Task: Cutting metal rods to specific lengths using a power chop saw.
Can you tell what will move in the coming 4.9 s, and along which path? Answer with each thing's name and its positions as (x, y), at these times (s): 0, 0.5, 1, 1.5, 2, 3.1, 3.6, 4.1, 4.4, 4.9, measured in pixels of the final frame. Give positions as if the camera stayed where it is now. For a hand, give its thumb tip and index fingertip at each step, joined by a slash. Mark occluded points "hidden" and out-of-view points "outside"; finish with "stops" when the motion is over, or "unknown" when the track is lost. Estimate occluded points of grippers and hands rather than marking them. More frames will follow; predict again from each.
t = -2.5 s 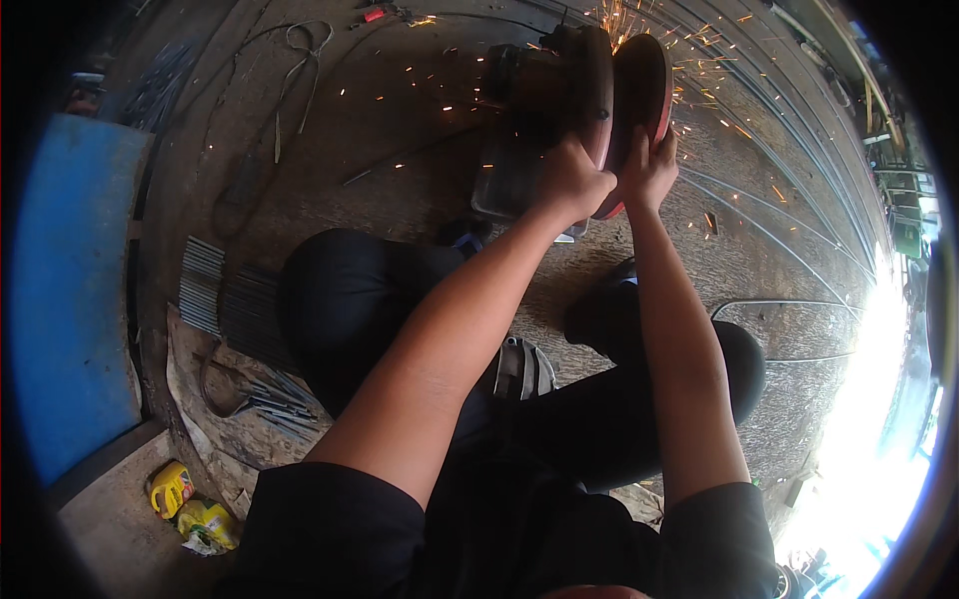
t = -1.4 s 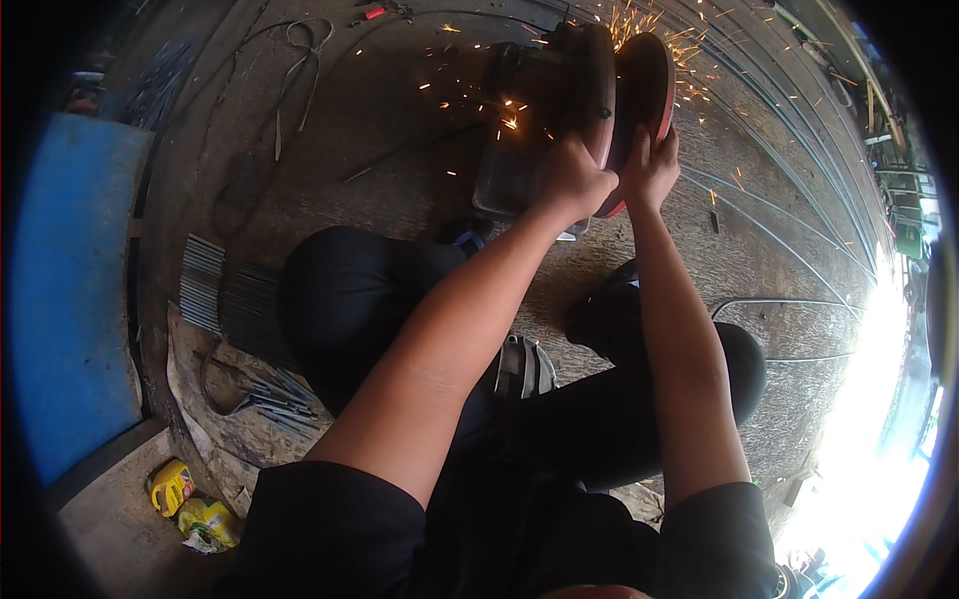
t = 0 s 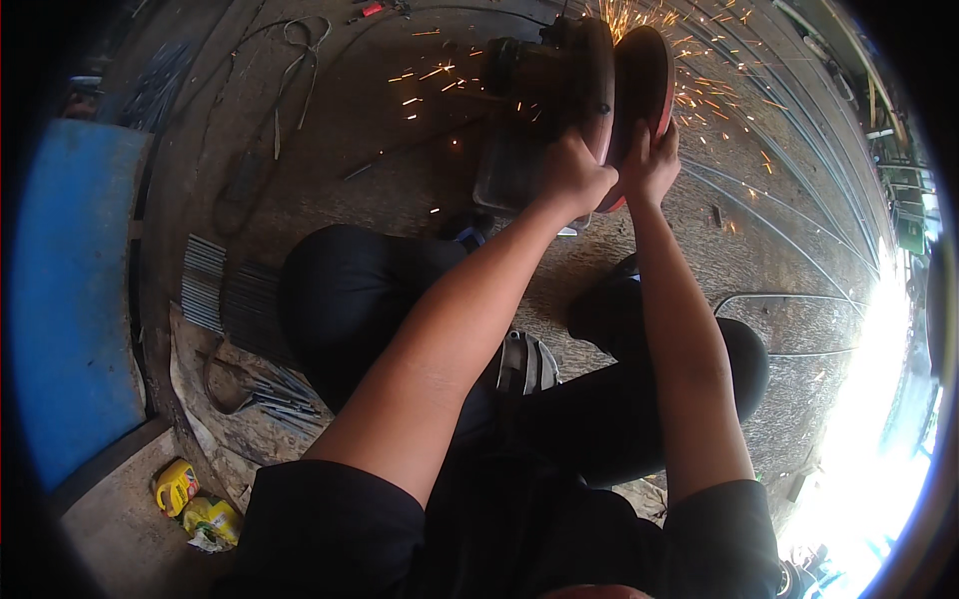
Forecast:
red chop saw: (596, 99) (596, 98) (597, 100) (597, 99) (597, 100) (595, 103) (595, 104) (595, 105) (593, 101) (626, 74)
left hand: (603, 169)/(588, 146) (604, 169)/(586, 142) (602, 170)/(585, 145) (601, 170)/(583, 145) (601, 172)/(585, 148) (602, 174)/(582, 149) (601, 174)/(582, 151) (597, 180)/(580, 155) (605, 171)/(586, 138) (655, 56)/(651, 59)

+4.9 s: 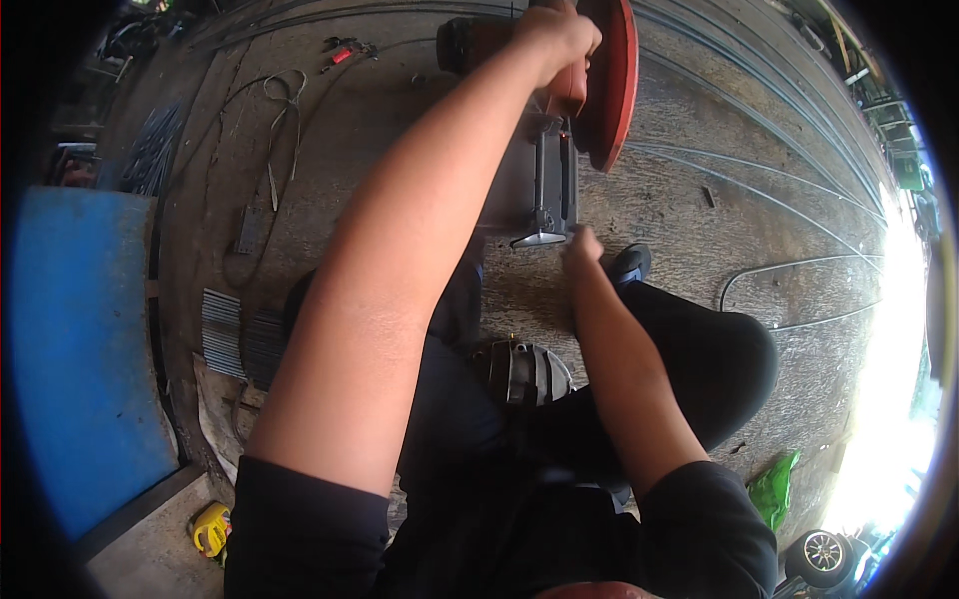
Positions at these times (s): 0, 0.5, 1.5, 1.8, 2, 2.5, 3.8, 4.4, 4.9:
red chop saw: (566, 72) (567, 76) (566, 85) (564, 86) (564, 85) (567, 86) (566, 90) stops
left hand: (589, 47)/(587, 51) (593, 27)/(589, 32) (592, 22)/(587, 35) (589, 14)/(586, 37) (592, 21)/(588, 38) (594, 27)/(588, 38) stops
right hand: (578, 222)/(574, 229) (538, 242)/(545, 241) (531, 248)/(541, 245) (485, 277)/(501, 267) (531, 244)/(548, 245) (457, 292)/(461, 288) (496, 270)/(501, 268) (536, 241)/(548, 239) (529, 243)/(538, 244)

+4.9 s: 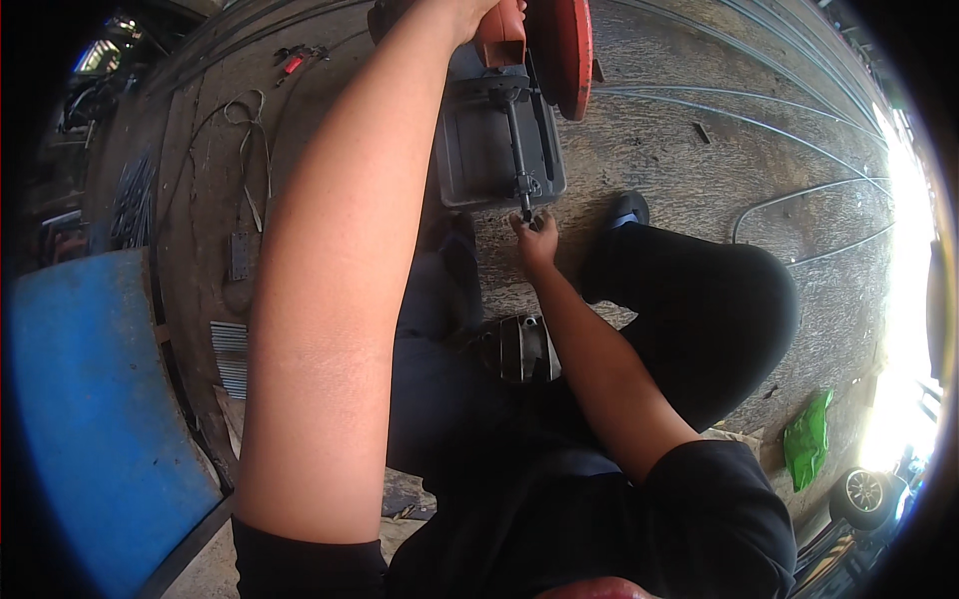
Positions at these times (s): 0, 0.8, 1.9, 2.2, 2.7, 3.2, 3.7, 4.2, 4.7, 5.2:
red chop saw: (515, 48) (496, 19) stops
gray metal rod: hidden (430, 110) (230, 116) outside outside outside outside hidden outside outside
left hand: outside (415, 132)/(420, 141) (165, 144)/(178, 140) outside outside outside (714, 181)/(709, 281) (655, 159)/(744, 287) outside outside
right hand: (519, 212)/(530, 210) (445, 139)/(444, 137) (275, 149)/(280, 147) outside outside outside unknown

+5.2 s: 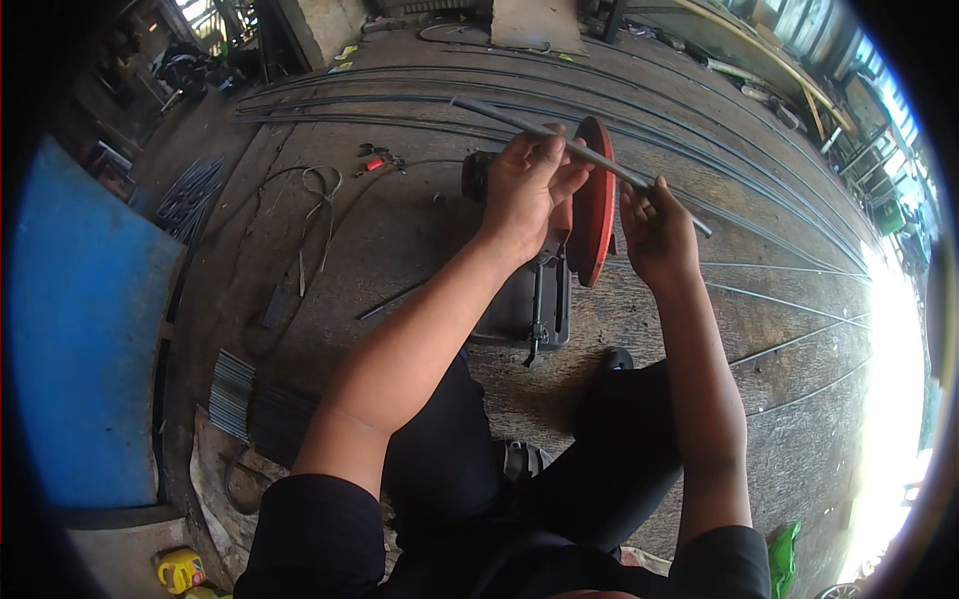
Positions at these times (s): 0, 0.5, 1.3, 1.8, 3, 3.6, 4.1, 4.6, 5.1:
red chop saw: (557, 207) (557, 207) (575, 184) (568, 186) stops
gray metal rod: (584, 153) (581, 129) (597, 291) (590, 300) (587, 298) (593, 290) (593, 287) (592, 289) (588, 295)
left hand: (553, 141)/(563, 135) (577, 131)/(585, 127) (561, 124)/(544, 125) (551, 124)/(539, 124) (557, 124)/(545, 123) (550, 126)/(537, 127) (553, 126)/(541, 127) stops
right hand: (661, 183)/(648, 183) (630, 167)/(637, 148) (600, 282)/(591, 291) (589, 288)/(576, 293) (581, 288)/(579, 294) (592, 282)/(588, 286) (589, 280)/(588, 286) (587, 282)/(585, 292) (585, 281)/(577, 294)

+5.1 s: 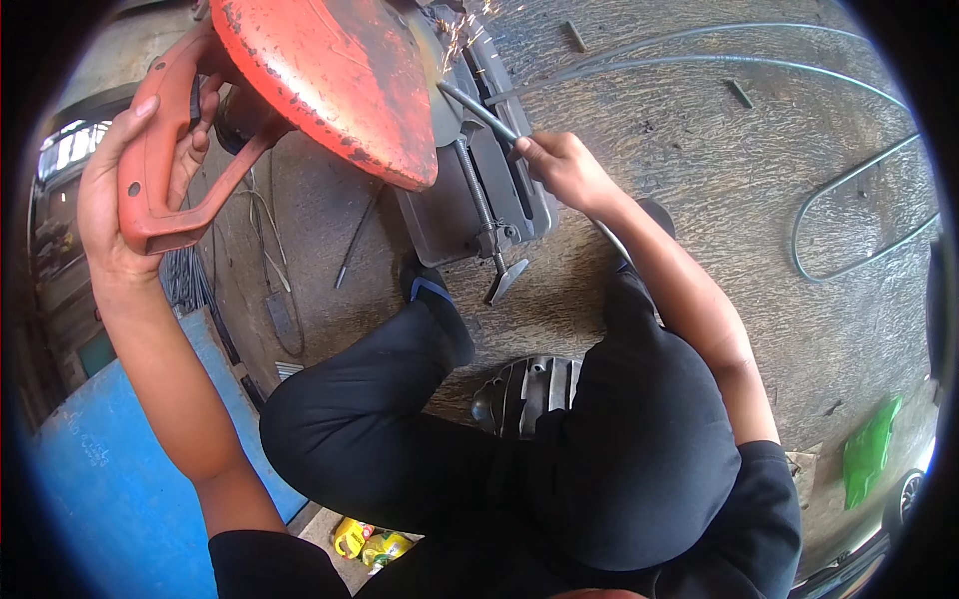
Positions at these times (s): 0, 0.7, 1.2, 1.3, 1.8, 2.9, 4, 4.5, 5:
right hand: (520, 143)/(521, 164) (525, 142)/(517, 171) (517, 147)/(526, 154) (519, 150)/(529, 154) (532, 138)/(532, 168) (532, 141)/(533, 144) (517, 153)/(531, 161) (529, 141)/(512, 165) (511, 156)/(516, 156)

